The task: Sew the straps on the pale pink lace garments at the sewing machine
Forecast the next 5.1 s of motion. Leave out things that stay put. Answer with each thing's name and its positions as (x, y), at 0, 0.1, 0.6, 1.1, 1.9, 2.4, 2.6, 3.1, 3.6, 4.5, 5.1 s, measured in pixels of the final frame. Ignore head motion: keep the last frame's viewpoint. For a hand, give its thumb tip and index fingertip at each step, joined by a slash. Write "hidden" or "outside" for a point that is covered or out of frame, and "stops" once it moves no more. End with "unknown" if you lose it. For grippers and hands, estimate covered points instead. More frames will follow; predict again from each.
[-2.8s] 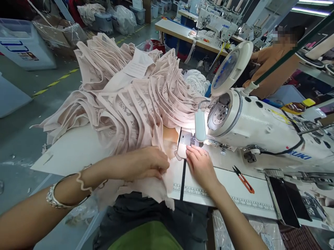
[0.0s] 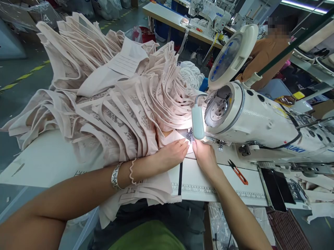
pale pink lace garment: (150, 144) (150, 144) (152, 146) (152, 146) (150, 144) (149, 143) (147, 143) (148, 142) (147, 142) (146, 136) (147, 136)
left hand: (182, 148)/(186, 148) (180, 144)/(186, 144) (183, 154)/(192, 149) (187, 151)/(187, 152) (188, 151)/(191, 148) (187, 149)/(190, 147) (186, 149)/(190, 146) (187, 148)/(189, 146) (186, 148)/(190, 146) (180, 143)/(182, 146) unknown
right hand: (195, 143)/(193, 144) (194, 144)/(193, 145) (196, 146)/(193, 149) (191, 153)/(187, 145) (198, 147)/(189, 139) (199, 147)/(190, 139) (199, 148)/(189, 140) (199, 147)/(189, 141) (200, 147)/(189, 141) (200, 148)/(189, 142) (196, 147)/(192, 146)

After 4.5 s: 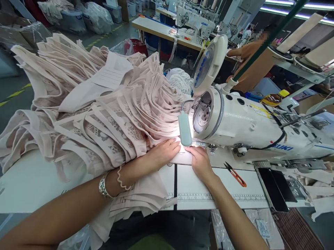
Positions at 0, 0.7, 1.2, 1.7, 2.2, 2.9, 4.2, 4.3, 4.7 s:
right hand: (194, 153)/(183, 148) (190, 153)/(186, 152) (189, 151)/(186, 157) (189, 152)/(187, 155) (195, 158)/(184, 154) (189, 151)/(187, 156) (195, 156)/(183, 155) (195, 156)/(183, 155) (195, 156)/(183, 150)

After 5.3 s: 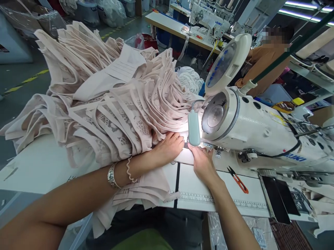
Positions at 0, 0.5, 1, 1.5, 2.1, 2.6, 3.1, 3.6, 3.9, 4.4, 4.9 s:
pale pink lace garment: (145, 141) (145, 142) (143, 133) (143, 133) (142, 133) (142, 132) (143, 133) hidden hidden hidden hidden
pale pink lace garment: hidden hidden hidden hidden hidden hidden hidden (153, 167) (151, 160) (141, 147) (142, 143)
left hand: (180, 146)/(179, 147) (179, 145)/(177, 147) (184, 143)/(185, 139) (183, 142)/(184, 139) (182, 142)/(184, 138) (182, 142)/(184, 139) (181, 133)/(182, 135) unknown
right hand: (198, 155)/(187, 145) (199, 150)/(192, 146) (200, 151)/(191, 147) (201, 153)/(189, 145) (198, 153)/(189, 144) (199, 154)/(189, 145) (198, 153)/(189, 145) (185, 158)/(182, 154) (178, 177)/(177, 181) (203, 152)/(203, 153) (189, 161)/(186, 155)

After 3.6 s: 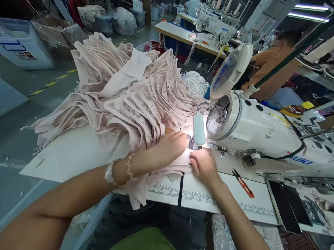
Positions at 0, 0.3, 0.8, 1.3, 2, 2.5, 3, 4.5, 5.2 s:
pale pink lace garment: (159, 165) (158, 158) (148, 146) (150, 142) (152, 142) (153, 141) (150, 142) (152, 143) (154, 146)
right hand: (190, 158)/(187, 154) (183, 175)/(182, 179) (208, 153)/(207, 154) (194, 161)/(191, 155) (205, 156)/(198, 150) (200, 159)/(202, 161) (204, 155)/(203, 154) (194, 152)/(194, 153) (194, 158)/(193, 150)

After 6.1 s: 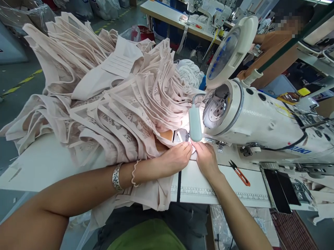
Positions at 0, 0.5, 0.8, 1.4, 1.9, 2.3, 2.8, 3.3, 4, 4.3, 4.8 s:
pale pink lace garment: (149, 144) (149, 145) (149, 145) (149, 145) (146, 139) (144, 138) (144, 142) (144, 142) (145, 141) stops
left hand: (187, 152)/(193, 149) (187, 151)/(192, 147) (188, 150)/(191, 146) (188, 148)/(189, 147) (183, 145)/(184, 146) (185, 142)/(185, 146) (185, 148)/(182, 152) (185, 146)/(183, 149) (182, 146)/(182, 150) (181, 147)/(185, 148) (182, 145)/(187, 144)
right hand: (199, 148)/(189, 140) (199, 148)/(189, 141) (200, 148)/(189, 140) (200, 148)/(189, 142) (200, 149)/(188, 143) (200, 148)/(191, 141) (192, 149)/(191, 153) (196, 149)/(192, 150) (199, 152)/(189, 151) (199, 151)/(189, 151) (200, 151)/(189, 147)

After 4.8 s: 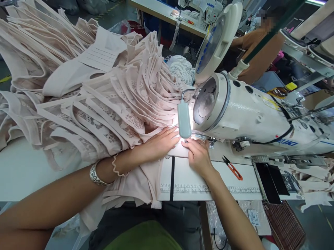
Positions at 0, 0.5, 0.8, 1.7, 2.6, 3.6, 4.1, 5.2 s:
pale pink lace garment: (135, 138) (134, 136) (135, 133) (133, 128) (133, 126) (133, 127) hidden hidden
pale pink lace garment: hidden hidden hidden hidden hidden hidden (149, 166) (140, 141)
left hand: (174, 143)/(180, 142) (176, 141)/(180, 134) (179, 137)/(180, 132) (179, 136)/(179, 136) (177, 135)/(175, 138) (171, 129)/(174, 133) (171, 131)/(174, 135) (168, 150)/(176, 153)
right hand: (193, 148)/(182, 145) (192, 147)/(181, 139) (193, 146)/(183, 137) (194, 144)/(185, 141) (193, 145)/(183, 137) (191, 143)/(183, 137) (183, 147)/(182, 146) (185, 150)/(184, 153)

